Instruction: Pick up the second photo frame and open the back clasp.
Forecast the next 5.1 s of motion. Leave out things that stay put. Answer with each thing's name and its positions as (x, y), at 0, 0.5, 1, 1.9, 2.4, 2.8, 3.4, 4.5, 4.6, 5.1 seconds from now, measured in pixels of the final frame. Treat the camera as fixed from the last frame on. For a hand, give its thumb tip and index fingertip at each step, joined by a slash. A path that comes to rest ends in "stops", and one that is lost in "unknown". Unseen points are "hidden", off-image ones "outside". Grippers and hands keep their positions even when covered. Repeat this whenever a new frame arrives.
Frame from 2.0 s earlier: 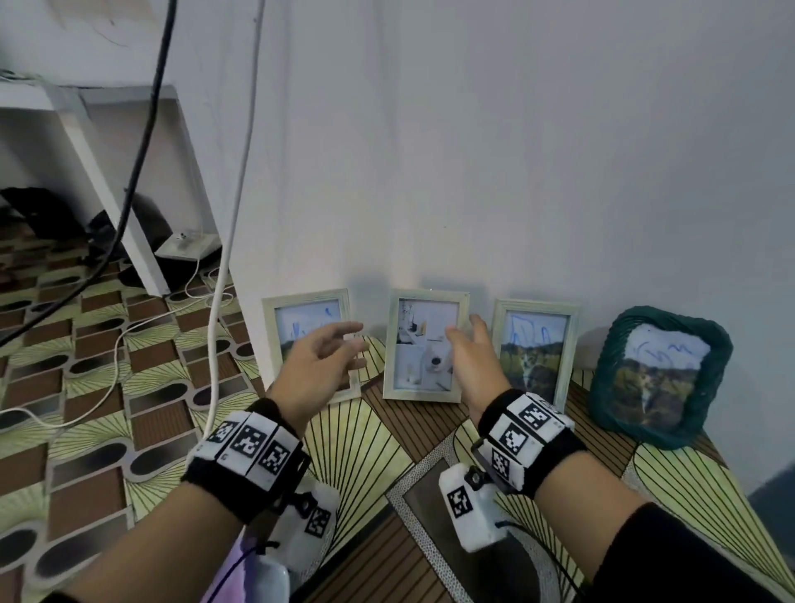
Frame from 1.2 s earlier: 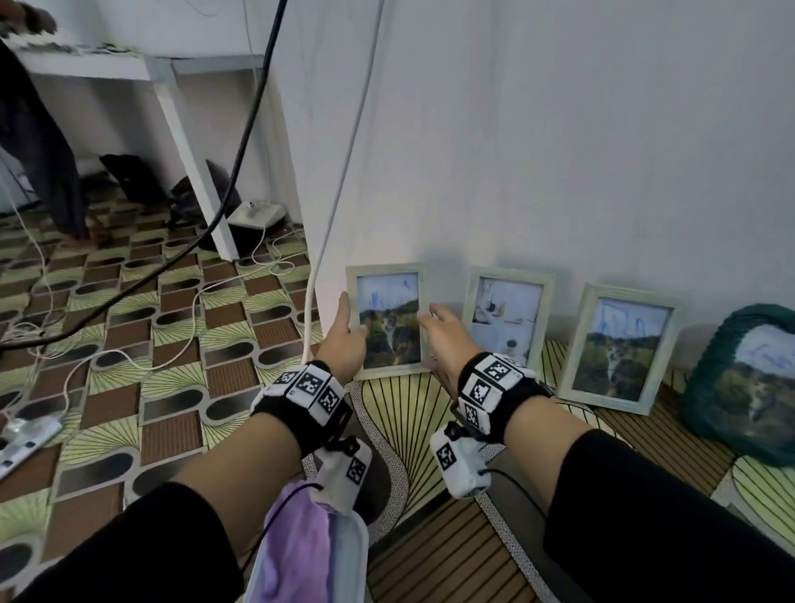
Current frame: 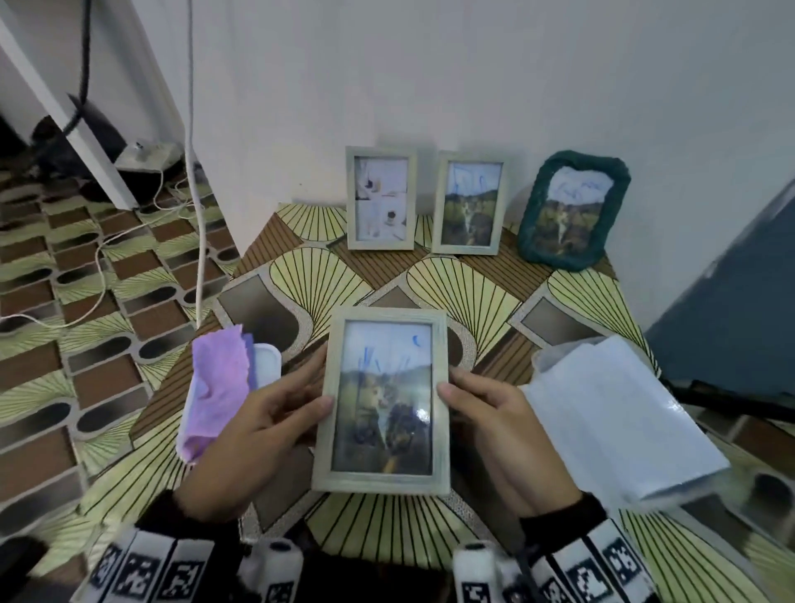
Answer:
pale wooden photo frame: (384, 400) (403, 402) (421, 388) (364, 411) (370, 420) (376, 419) (375, 414) (374, 418) (381, 414) (382, 411)
brown back panel with stand: hidden hidden hidden (364, 412) (370, 420) (376, 418) (375, 413) (375, 417) (382, 413) (383, 411)
old cat photo paper with white back: (384, 398) (403, 400) (419, 385) hidden hidden hidden hidden hidden hidden hidden
left hand: (330, 405)/(339, 348) (354, 412)/(383, 386) (388, 395)/(408, 379) (335, 406)/(355, 391) (342, 396)/(345, 365) (353, 401)/(343, 375) (341, 371)/(334, 361) (337, 460)/(339, 406) (341, 434)/(343, 381) (339, 404)/(354, 354)
right hand: (441, 385)/(422, 365) (446, 384)/(433, 382) (455, 361)/(448, 353) (388, 435)/(379, 410) (406, 401)/(418, 389) (405, 397)/(426, 392) (416, 382)/(430, 386) (414, 384)/(421, 379) (424, 399)/(431, 392) (441, 419)/(449, 427)

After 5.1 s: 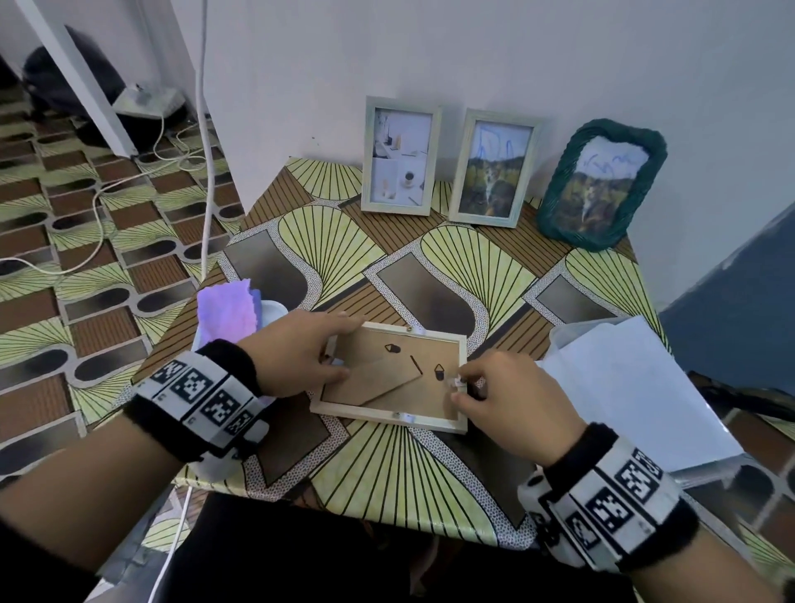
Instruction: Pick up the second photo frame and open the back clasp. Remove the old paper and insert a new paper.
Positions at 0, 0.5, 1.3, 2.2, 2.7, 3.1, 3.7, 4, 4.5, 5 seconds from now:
brown back panel with stand: (393, 375) (397, 367) (395, 371) (392, 373) (402, 371) (408, 382) (419, 378) (414, 377) (403, 380) (396, 365)
left hand: (348, 366)/(366, 316) (346, 361)/(337, 339) (336, 344)/(335, 320) (344, 379)/(330, 385) (362, 409)/(332, 409) (390, 388)/(431, 351) (389, 366)/(413, 349) (391, 357)/(413, 345) (391, 364)/(412, 350) (394, 336)/(410, 326)
right hand: (453, 387)/(460, 395) (446, 373)/(479, 373) (447, 349)/(457, 342) (450, 341)/(461, 353) (442, 351)/(440, 343) (448, 401)/(437, 340) (451, 406)/(438, 338) (450, 408)/(435, 340) (442, 400)/(429, 342) (440, 401)/(426, 343)

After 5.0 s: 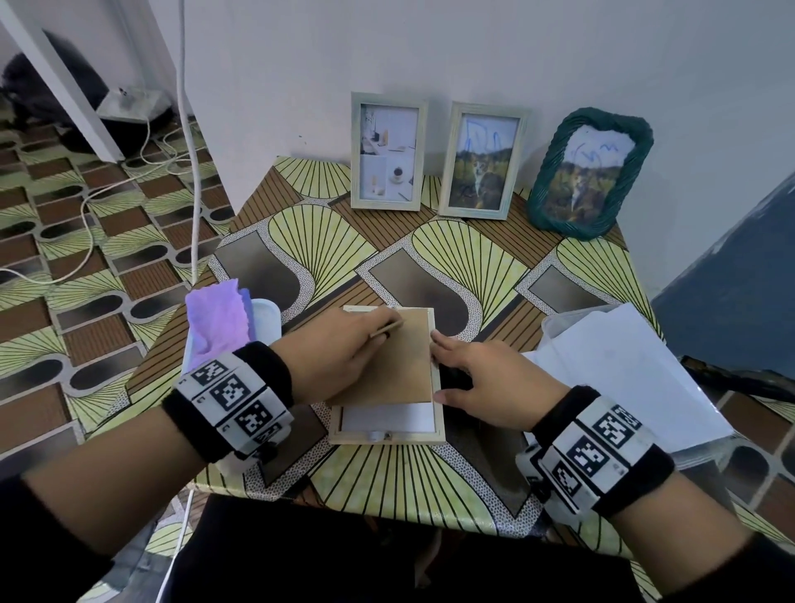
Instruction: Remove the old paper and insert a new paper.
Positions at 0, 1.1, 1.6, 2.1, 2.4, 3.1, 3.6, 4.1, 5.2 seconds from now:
pale wooden photo frame: (388, 377) (428, 373) (427, 374) (414, 380) stops
brown back panel with stand: (385, 359) (346, 366) (313, 372) (321, 379) stops
old cat photo paper with white back: (388, 418) (388, 418) (388, 418) (388, 418) (388, 418) (388, 418) (388, 418) (412, 382) (414, 381)
left hand: (387, 331)/(403, 321) (335, 360)/(355, 332) (298, 370)/(341, 333) (381, 413)/(393, 356) (382, 426)/(392, 350) (379, 434)/(392, 367) (392, 352)/(381, 323) (397, 356)/(374, 331) (398, 359)/(376, 325)
right hand: (435, 394)/(420, 338) (460, 399)/(456, 338) (459, 407)/(449, 359) (423, 408)/(427, 366) (412, 429)/(403, 364) (409, 432)/(415, 383) (440, 342)/(448, 330) (432, 343)/(450, 343) (435, 325)/(448, 327)

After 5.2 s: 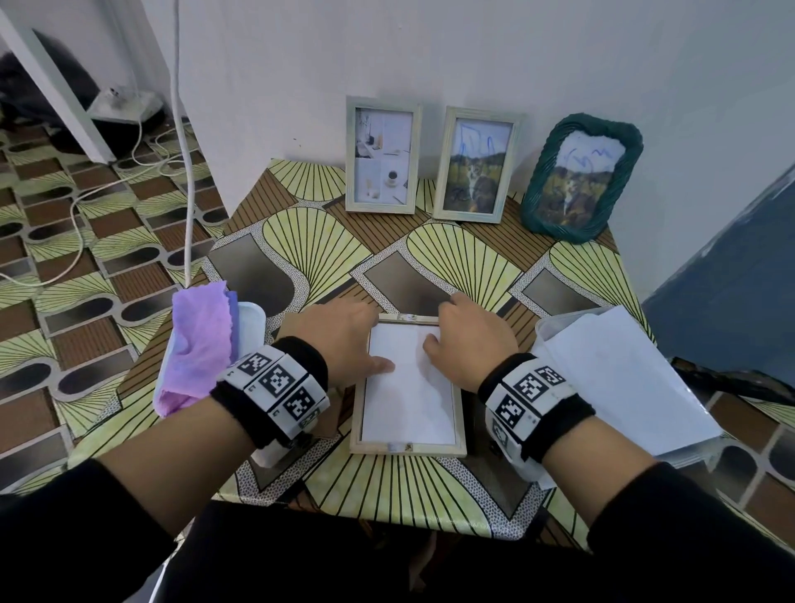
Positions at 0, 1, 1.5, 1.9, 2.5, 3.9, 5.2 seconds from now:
old cat photo paper with white back: (409, 384) (410, 382) (409, 382) (408, 382) (410, 378) (594, 399) hidden
new white paper sheet: (629, 382) (629, 382) (629, 382) (629, 382) (629, 382) (646, 383) (634, 388)
left hand: (393, 362)/(371, 328) (394, 362)/(371, 324) (396, 360)/(374, 323) (394, 362)/(375, 324) (395, 366)/(380, 317) (524, 357)/(512, 341) (568, 357)/(550, 304)
right hand: (429, 328)/(442, 330) (432, 323)/(444, 331) (436, 323)/(445, 330) (433, 324)/(443, 327) (420, 344)/(430, 318) (631, 401)/(606, 376) (696, 367)/(681, 363)

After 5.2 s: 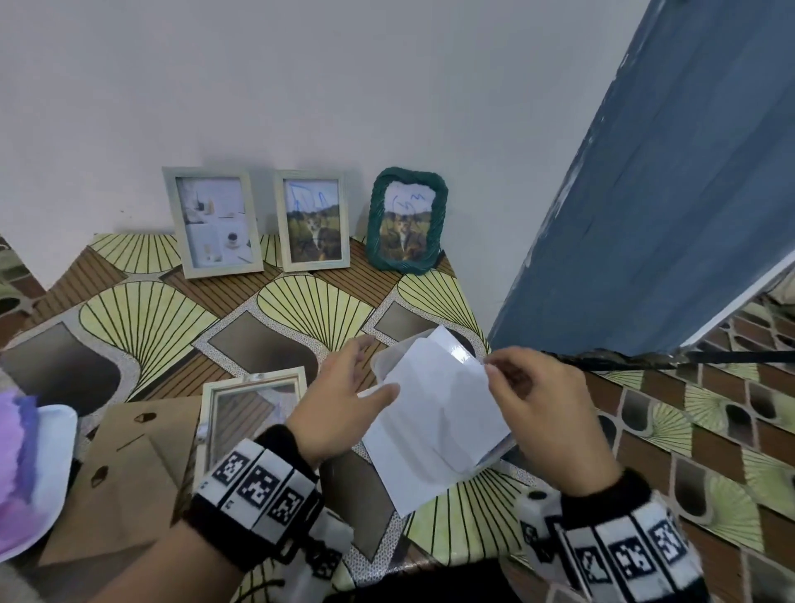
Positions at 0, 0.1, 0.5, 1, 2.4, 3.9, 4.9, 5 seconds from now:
pale wooden photo frame: (248, 441) (248, 441) (248, 441) (248, 441) (248, 441) (246, 458) (247, 465) (246, 466)
brown back panel with stand: (128, 476) (128, 476) (128, 476) (128, 476) (128, 476) (111, 487) (78, 527) (49, 519)
new white paper sheet: (447, 398) (452, 397) (452, 399) (454, 388) (260, 431) (250, 454) (289, 449) (289, 449)
left hand: (398, 383)/(380, 337) (401, 393)/(381, 336) (401, 403)/(381, 341) (403, 400)/(380, 337) (201, 481)/(214, 423) (175, 562)/(171, 447) (57, 565)/(113, 487) (38, 545)/(91, 472)
right hand: (488, 367)/(479, 367) (490, 360)/(481, 352) (459, 349)/(465, 353) (467, 335)/(469, 335) (300, 402)/(301, 361) (264, 450)/(273, 396) (265, 461)/(275, 407) (264, 463)/(274, 409)

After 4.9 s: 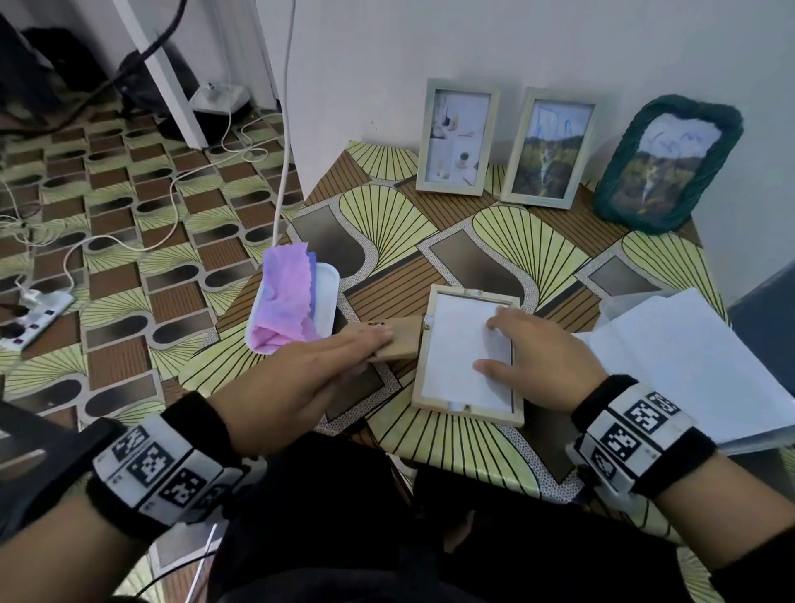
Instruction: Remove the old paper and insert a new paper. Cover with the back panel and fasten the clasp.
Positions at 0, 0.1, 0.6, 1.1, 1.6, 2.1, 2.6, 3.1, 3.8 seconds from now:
brown back panel with stand: (388, 341) (378, 326) (456, 344) (461, 346) (464, 345) (459, 345) (448, 342) stops
left hand: (357, 364)/(392, 327) (353, 344)/(386, 309) (443, 378)/(494, 354) (476, 403)/(496, 365) (448, 354)/(469, 326) (431, 356)/(446, 315) (416, 352)/(422, 298) (425, 348)/(442, 294) (422, 341)/(425, 287)
right hand: (474, 359)/(485, 318) (474, 361)/(484, 320) (508, 366)/(511, 342) (520, 362)/(509, 335) (518, 366)/(507, 337) (517, 365)/(508, 330) (515, 364)/(503, 322) (517, 364)/(503, 331) (513, 364)/(504, 329)

